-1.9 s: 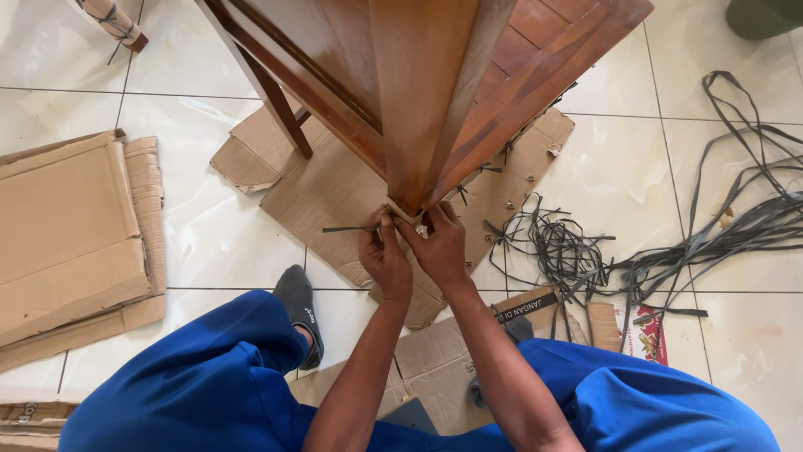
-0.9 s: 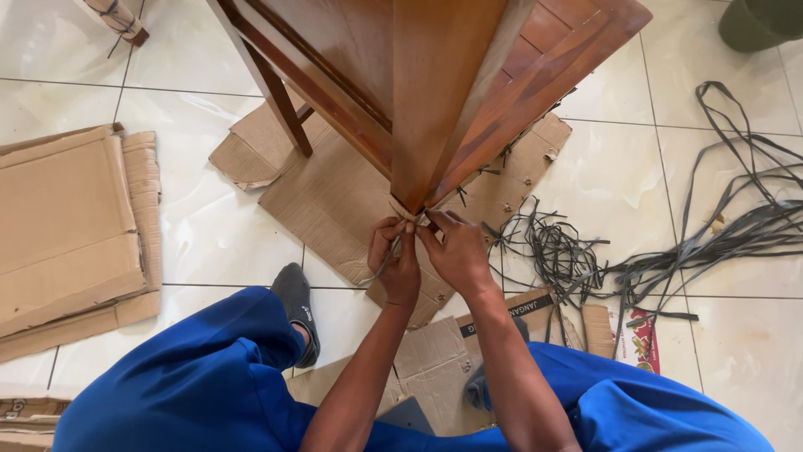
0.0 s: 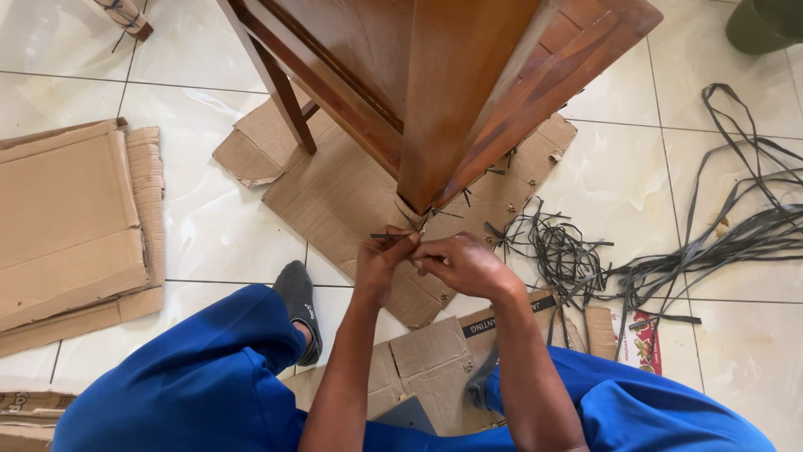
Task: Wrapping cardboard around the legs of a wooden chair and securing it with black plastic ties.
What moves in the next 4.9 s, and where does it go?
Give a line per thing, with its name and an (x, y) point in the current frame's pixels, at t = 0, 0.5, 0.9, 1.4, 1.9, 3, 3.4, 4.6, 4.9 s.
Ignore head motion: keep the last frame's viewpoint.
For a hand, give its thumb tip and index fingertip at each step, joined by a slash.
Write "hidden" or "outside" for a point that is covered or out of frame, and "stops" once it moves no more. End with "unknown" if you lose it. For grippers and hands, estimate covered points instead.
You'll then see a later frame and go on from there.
left hand: (419, 237)/(415, 238) (421, 249)/(417, 240) (408, 251)/(409, 243) (409, 239)/(411, 237) (411, 226)/(413, 231) (416, 241)/(412, 229) (410, 233)/(407, 231) (407, 243)/(410, 244) (404, 247)/(408, 248)
right hand: (424, 263)/(422, 269) (418, 230)/(420, 238) (419, 235)/(419, 239) (421, 244)/(418, 244) (421, 238)/(418, 243) (428, 237)/(419, 237) (432, 243)/(428, 237) (438, 222)/(434, 222) (438, 231)/(438, 230)

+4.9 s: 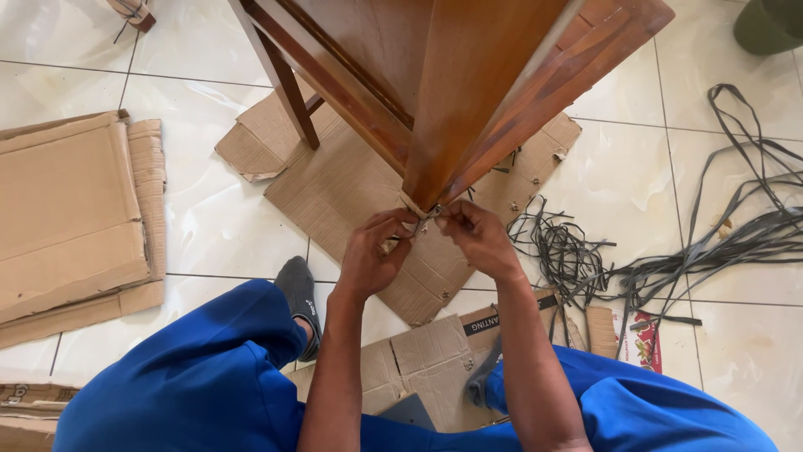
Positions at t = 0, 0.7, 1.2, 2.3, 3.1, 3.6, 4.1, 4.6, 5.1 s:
left hand: (408, 240)/(411, 241) (417, 230)/(420, 232) (410, 221)/(413, 220) (409, 228)/(414, 230) (412, 232)/(417, 225) (411, 228)/(416, 224) (411, 223)/(413, 220) (415, 221)/(417, 219) (411, 215)/(408, 217)
right hand: (441, 225)/(442, 224) (424, 229)/(420, 221) (423, 226)/(422, 223) (424, 231)/(424, 228) (419, 234)/(419, 228) (419, 236)/(420, 228) (418, 235)/(421, 230) (417, 235)/(421, 233) (414, 243)/(417, 239)

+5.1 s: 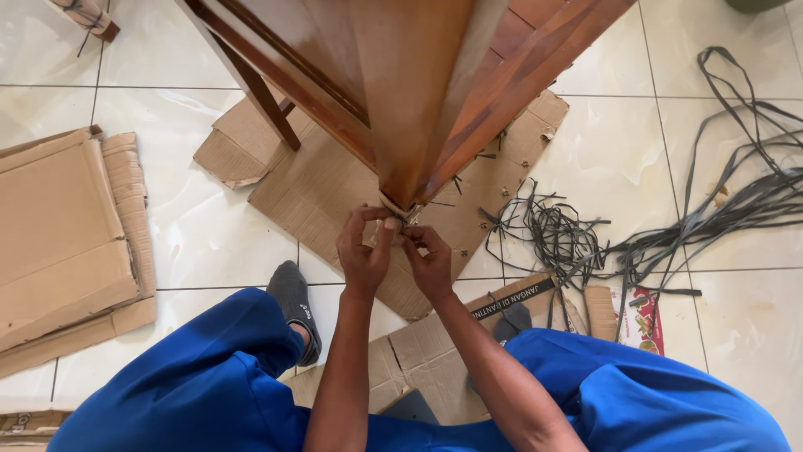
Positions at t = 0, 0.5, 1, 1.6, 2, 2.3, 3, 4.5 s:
short black plastic tie: hidden hidden hidden (475, 236) (437, 244) (420, 244) (406, 220) (396, 225)
left hand: (391, 213)/(389, 215) (420, 256)/(414, 266) (435, 280)/(433, 281) (418, 270)/(419, 269) (420, 267)/(419, 267) (413, 262)/(414, 263) (362, 226)/(359, 225) (381, 229)/(385, 230)
right hand: (401, 238)/(403, 235) (463, 246)/(465, 243) (480, 264)/(477, 252) (471, 266)/(466, 253) (441, 259)/(438, 255) (421, 271)/(420, 268) (451, 201)/(448, 205) (415, 223)/(412, 230)

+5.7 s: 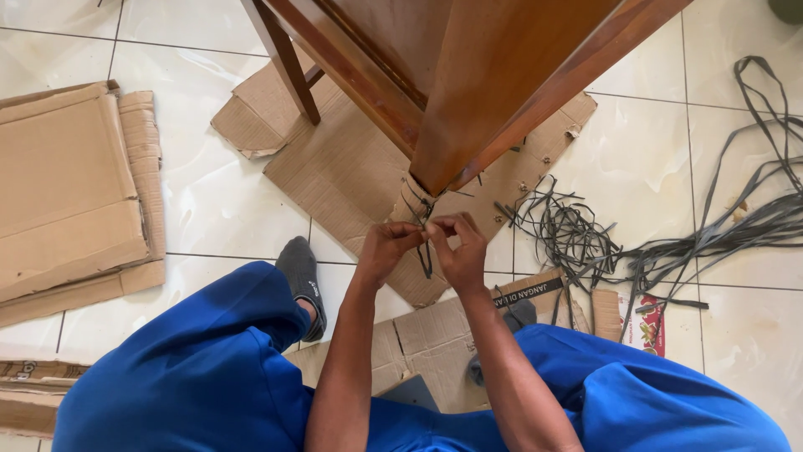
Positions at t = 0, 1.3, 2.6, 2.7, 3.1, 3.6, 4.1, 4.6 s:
short black plastic tie: (424, 234) (411, 229) (409, 222) (409, 225) (414, 224) (417, 212) (405, 218) (397, 221)
left hand: (426, 237)/(424, 235) (409, 244)/(409, 241) (409, 233)/(406, 227) (406, 235)/(403, 233) (407, 233)/(404, 239) (388, 211)/(383, 220) (386, 218)/(386, 216) (388, 224)/(384, 223)
right hand: (429, 221)/(431, 228) (426, 232)/(411, 225) (422, 228)/(413, 227) (424, 230)/(413, 228) (427, 232)/(415, 229) (447, 220)/(437, 214) (429, 227)/(423, 218) (409, 228)/(407, 227)

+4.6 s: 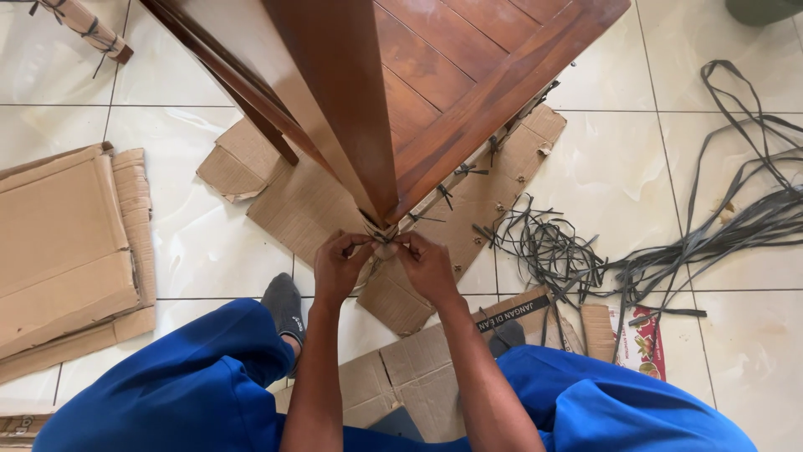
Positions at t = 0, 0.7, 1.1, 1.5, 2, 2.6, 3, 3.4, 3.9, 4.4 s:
left hand: (374, 244)/(371, 243) (370, 248)/(368, 249) (371, 260)/(373, 258) (376, 238)/(374, 250) (382, 242)/(379, 250) (379, 242)/(380, 245) (381, 245)/(383, 245) (382, 247)/(382, 247) (382, 246)/(383, 240) (380, 239)/(380, 235)
right hand: (394, 246)/(393, 246) (389, 255)/(386, 253) (386, 257)/(375, 247) (387, 253)/(380, 249) (389, 253)/(384, 253) (391, 246)/(392, 250) (389, 247)/(390, 246) stops

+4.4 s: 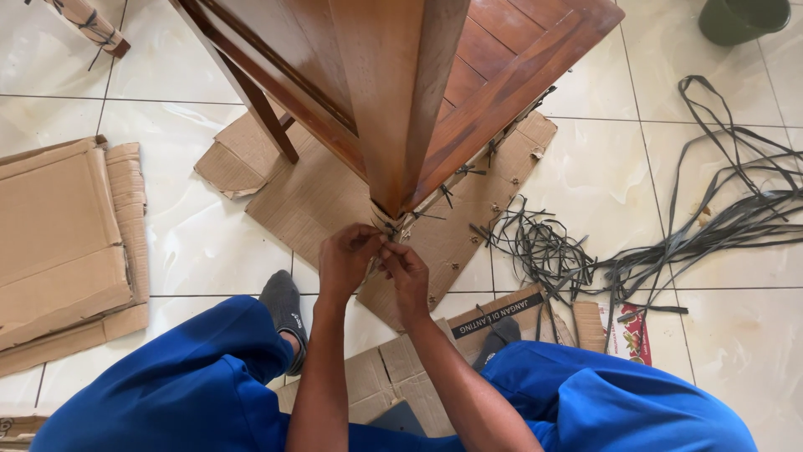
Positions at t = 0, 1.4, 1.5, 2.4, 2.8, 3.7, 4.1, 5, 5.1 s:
short black plastic tie: hidden hidden hidden hidden hidden (501, 243) (481, 228) (409, 266) (410, 263)
left hand: (379, 240)/(380, 237) (391, 238)/(388, 241) (392, 237)/(388, 240) (407, 259)/(398, 262) (421, 295)/(415, 286) (428, 321)/(421, 306) (427, 315)/(419, 304) (396, 265)/(396, 268) (393, 262)/(395, 268)
right hand: (384, 253)/(384, 246) (391, 261)/(390, 261) (391, 263)/(391, 263) (404, 272)/(400, 264) (440, 272)/(445, 264) (500, 266)/(498, 258) (478, 248)/(484, 236) (431, 271)/(432, 273) (435, 266)/(436, 269)

